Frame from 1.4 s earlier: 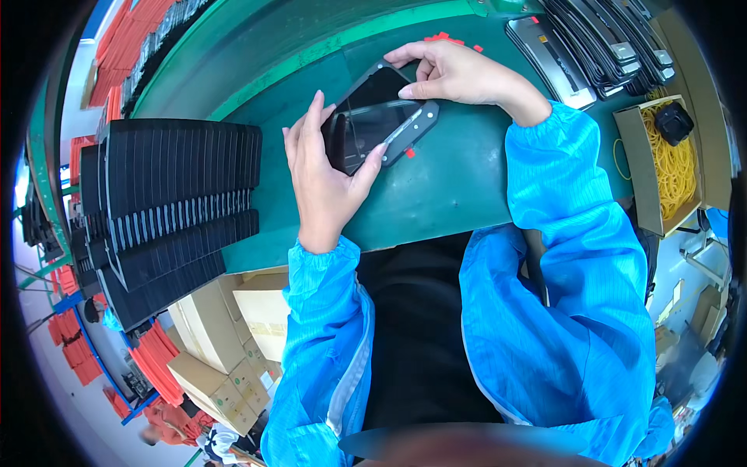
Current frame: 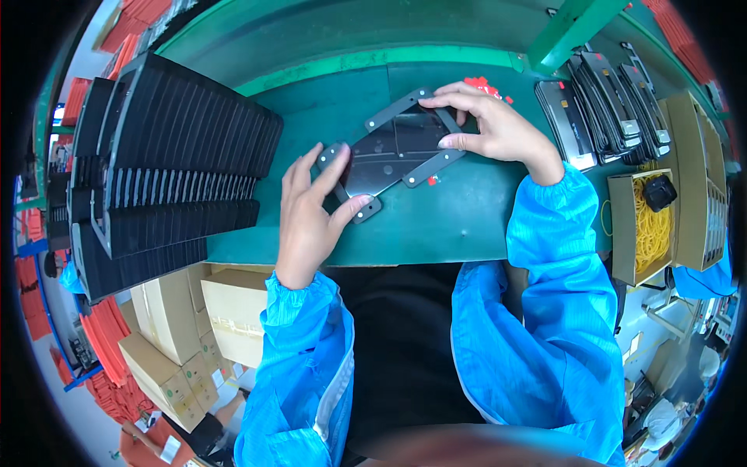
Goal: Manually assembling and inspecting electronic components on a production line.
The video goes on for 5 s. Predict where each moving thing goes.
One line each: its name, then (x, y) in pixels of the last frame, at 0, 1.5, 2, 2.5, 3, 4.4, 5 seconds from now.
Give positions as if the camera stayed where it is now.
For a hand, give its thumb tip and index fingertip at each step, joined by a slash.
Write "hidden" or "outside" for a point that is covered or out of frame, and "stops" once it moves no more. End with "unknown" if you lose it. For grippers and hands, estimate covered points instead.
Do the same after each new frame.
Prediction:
black phone screen panel: (391, 152) (386, 140) (397, 147) (121, 169) (108, 134) stops
black fixture tray: (391, 154) (388, 147) (398, 155) (130, 171) (116, 147) stops
pick tool on yellow elastic cord: hidden (425, 207) (434, 211) (432, 197) (433, 205) hidden (436, 218)
left hand: (362, 205)/(344, 154) (371, 203)/(343, 155) (389, 218)/(358, 167) (157, 239)/(90, 209) (91, 247)/(61, 226) (265, 430)/(337, 374) (254, 417)/(334, 357)
right hand: (445, 142)/(423, 102) (403, 211)/(426, 237) (413, 211)/(429, 237) (408, 217)/(427, 237) (405, 219)/(428, 235) unknown

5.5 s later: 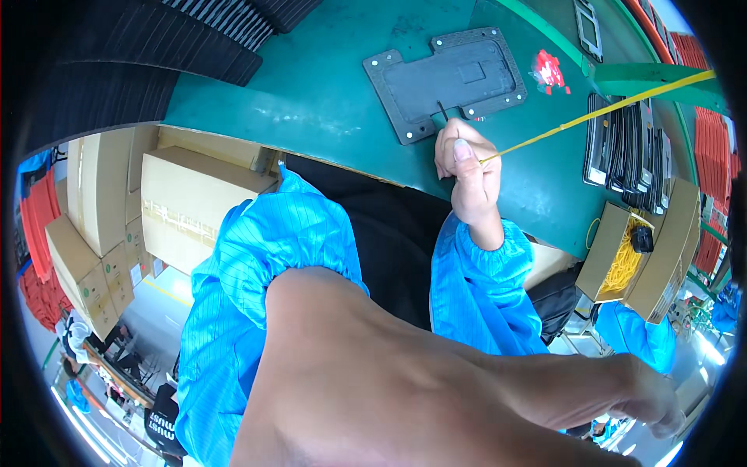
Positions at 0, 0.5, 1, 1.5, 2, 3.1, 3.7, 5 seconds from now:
black fixture tray: (444, 83) (444, 83) (444, 83) (444, 83) (443, 81) (436, 81) (448, 66) (439, 62)
pick tool on yellow elastic cord: (496, 156) (497, 158) (519, 142) (685, 57) hidden hidden hidden hidden
silver metal phone frame: (588, 29) (588, 29) (588, 29) (588, 29) outside (440, 76) (450, 66) (450, 66)
black phone screen panel: (596, 140) (596, 140) (596, 140) (596, 140) (596, 140) (596, 140) (601, 133) (431, 116)
left hand: (230, 400)/(458, 279) (223, 376)/(454, 273) (296, 366)/(474, 246) (388, 144)/(393, 57) (395, 134)/(386, 45) (396, 132)/(385, 45) (402, 108)/(385, 39) (432, 178)/(450, 101)
right hand: (456, 144)/(456, 177) (457, 147)/(455, 178) (446, 141)/(451, 173) (622, 53)/(589, 52) outside (467, 79)/(476, 84) (589, 138)/(601, 127) (563, 79)/(561, 83)

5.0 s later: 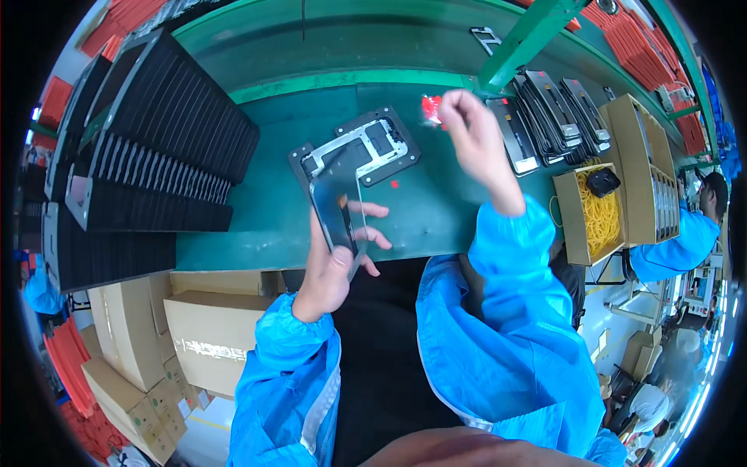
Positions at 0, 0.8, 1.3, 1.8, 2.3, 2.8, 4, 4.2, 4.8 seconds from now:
black fixture tray: (354, 152) (354, 152) (354, 152) (354, 152) (354, 152) (346, 163) (74, 134) (96, 121) (85, 136)
black phone screen panel: (338, 210) (342, 150) (383, 134) (372, 146) (366, 148) (360, 154) (56, 136) (85, 120) (76, 135)
stack of empty black trays: (111, 255) (111, 255) (111, 255) (111, 255) (111, 255) (111, 255) (111, 255) (111, 255) (103, 238)
left hand: (350, 250)/(358, 189) (328, 184)/(308, 140) (361, 161)/(333, 108) (353, 178)/(334, 118) (351, 181)/(333, 122) (325, 194)/(303, 145) (92, 214)/(44, 166) (94, 190)/(59, 156) (118, 250)/(86, 275)
right hand: (435, 114)/(438, 117) (411, 105)/(396, 104) (395, 105)/(384, 98) (386, 138)/(382, 103) (386, 142)/(383, 104) (391, 145)/(381, 115) outside outside (241, 236)/(214, 199)

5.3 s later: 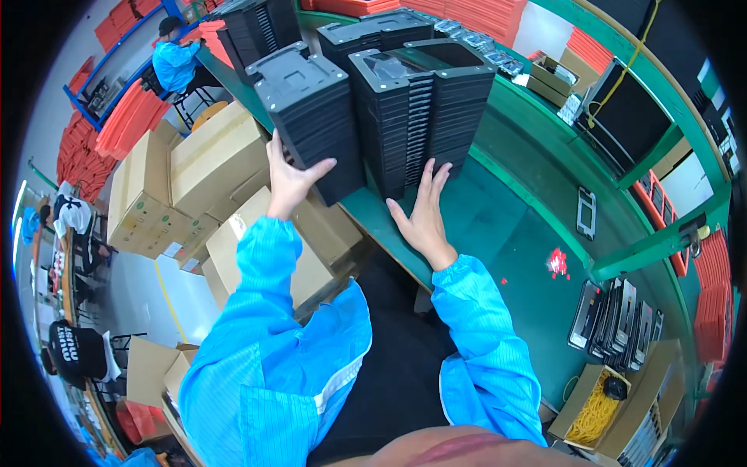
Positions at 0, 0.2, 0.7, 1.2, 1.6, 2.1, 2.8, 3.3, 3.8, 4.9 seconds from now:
black fixture tray: (420, 65) (420, 65) (420, 65) (420, 65) (432, 93) (460, 149) (320, 93) (283, 38) (281, 24) (281, 24)
black phone screen panel: (423, 60) (423, 60) (423, 60) (423, 60) (433, 88) (466, 140) (316, 86) (283, 34) (280, 21) (280, 21)
stack of empty black trays: (313, 126) (329, 163) (514, 240) (569, 251) stops
stack of black trays holding screens: (418, 119) (418, 119) (418, 119) (418, 119) (424, 140) (446, 177) (332, 121) (294, 80) (292, 56) (292, 56)
left hand: (334, 163)/(289, 127) (358, 217)/(308, 173) (485, 324)/(474, 260) (357, 135)/(365, 125) (394, 177)/(391, 165) (369, 187)/(343, 150) (361, 181)/(304, 148) (300, 110)/(289, 98) (256, 59)/(250, 56) (243, 10)/outside
right hand: (390, 203)/(435, 160) (403, 195)/(439, 159) (550, 280)/(543, 262) (485, 308)/(491, 294) (412, 221)/(449, 191) (479, 227)/(479, 213) (347, 198)/(377, 154) (338, 181)/(334, 163) (328, 183)/(327, 174) (288, 178)/(289, 174)

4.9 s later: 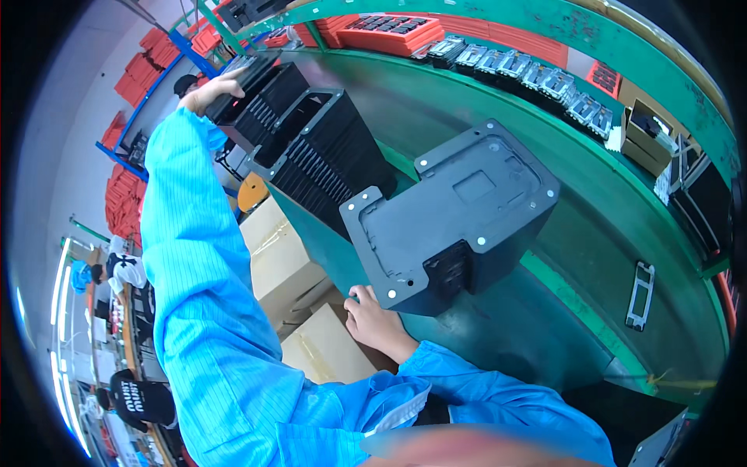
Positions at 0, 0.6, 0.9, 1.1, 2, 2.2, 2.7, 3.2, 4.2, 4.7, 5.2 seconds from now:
stack of empty black trays: (630, 423) (630, 423) (630, 423) (630, 423) (630, 423) (630, 423) (609, 416) (552, 393) (571, 375) (590, 394) (591, 393)
black cover tray: (242, 84) (281, 113) (292, 119) (291, 119) (272, 148) stops
silver metal phone frame: (641, 295) (641, 295) (641, 295) (641, 295) (641, 295) (641, 295) (641, 295) (641, 295) (695, 347) hidden hidden
left hand: (241, 96)/(252, 66) (279, 122)/(284, 74) (292, 137)/(295, 87) (297, 137)/(298, 88) (245, 113)/(233, 96) (369, 361)/(380, 340) (600, 357)/(613, 350) (487, 407)/(499, 377) (509, 400)/(495, 335) (534, 406)/(517, 347) (538, 404)/(535, 344)
right hand: (352, 317)/(352, 311) (351, 308)/(353, 308) (351, 307)/(354, 307) (351, 308)/(354, 309) (437, 429)/(434, 425) outside (585, 461)/(597, 438) (575, 402)/(592, 380) (624, 277)/(623, 269) unknown

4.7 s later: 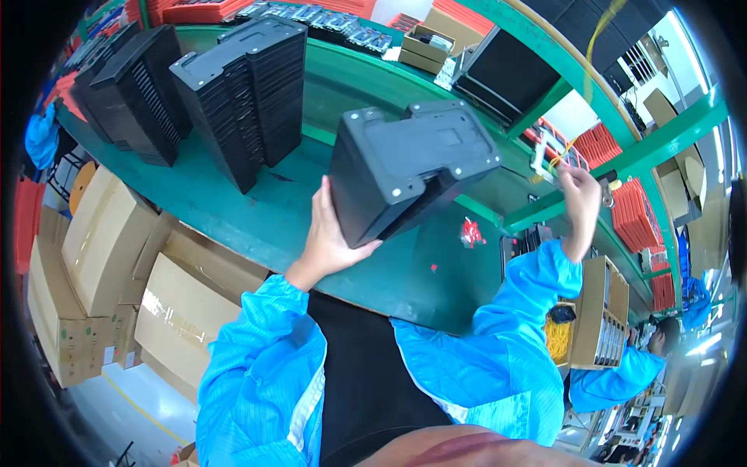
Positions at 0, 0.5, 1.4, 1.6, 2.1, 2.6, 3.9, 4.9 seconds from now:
silver metal phone frame: (551, 155) (625, 211) (415, 139) stops
black phone screen panel: (512, 263) (512, 263) (512, 263) (512, 263) (512, 263) (516, 256) (438, 286) (446, 251)
left hand: (376, 242)/(323, 175) (379, 240)/(338, 168) (349, 246)/(319, 170) (331, 247)/(317, 204) (406, 301)/(409, 297) (415, 301)/(418, 298) (429, 324)/(449, 270) (416, 261)/(445, 255)
right hand: (557, 168)/(557, 170) (638, 223)/(644, 230) (444, 134)/(475, 124) (488, 162)/(507, 168) (513, 272)/(523, 266) (512, 274)/(519, 269) (451, 286)/(452, 280) (468, 284)/(455, 250)

